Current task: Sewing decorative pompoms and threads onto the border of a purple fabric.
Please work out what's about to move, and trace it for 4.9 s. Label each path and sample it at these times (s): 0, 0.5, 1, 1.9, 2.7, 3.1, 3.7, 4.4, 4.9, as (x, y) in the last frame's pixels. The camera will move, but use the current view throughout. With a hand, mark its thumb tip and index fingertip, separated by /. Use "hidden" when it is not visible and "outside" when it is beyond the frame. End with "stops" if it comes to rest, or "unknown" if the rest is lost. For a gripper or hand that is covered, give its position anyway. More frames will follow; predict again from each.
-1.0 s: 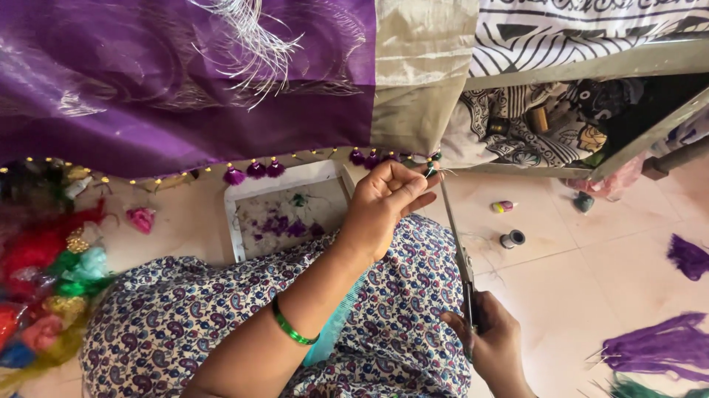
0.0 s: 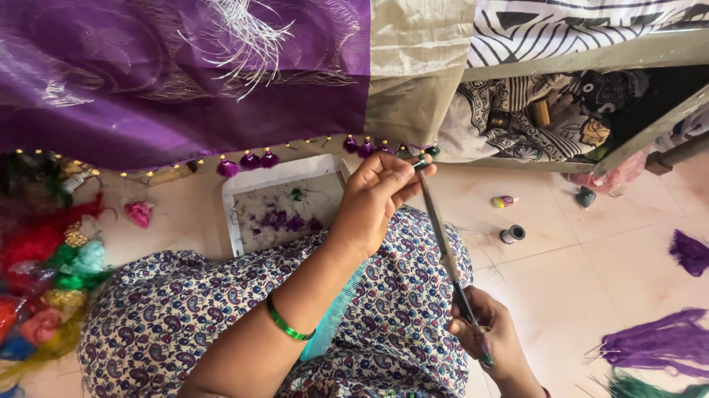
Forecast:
large steel scissors with black handles: (449, 263) (448, 257) (489, 248) (528, 226) (486, 190) (488, 202) (464, 276) (385, 283) (385, 283)
dark green thread bundle: (419, 167) (417, 167) (406, 179) (401, 185) (412, 168) (413, 170) (372, 195) (356, 241) (322, 286)
left hand: (407, 170)/(404, 171) (404, 165)/(403, 165) (425, 151)/(418, 145) (418, 164)/(423, 164) (415, 173)/(423, 178) (417, 177)/(424, 184) (373, 197)/(380, 198) (362, 254)/(379, 257) (325, 296)/(341, 305)
right hand: (448, 325)/(457, 318) (443, 316)/(460, 310) (476, 305)/(494, 305) (528, 284)/(557, 263) (512, 255)/(549, 222) (504, 265)/(538, 236) (480, 326)/(500, 309) (364, 304)/(359, 285) (347, 260)/(312, 256)

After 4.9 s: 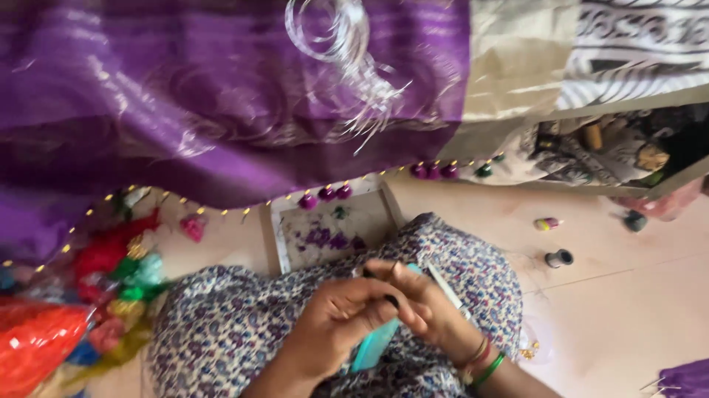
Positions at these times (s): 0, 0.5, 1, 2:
dark green thread bundle: (391, 301) (371, 235) (384, 251) (521, 265)
left hand: (395, 312)/(410, 321) (334, 259)/(333, 247) (403, 276)/(388, 247) (488, 161)/(488, 159)
right hand: (405, 273)/(366, 267) (406, 201)/(401, 199) (398, 261)/(397, 250) (617, 240)/(613, 235)

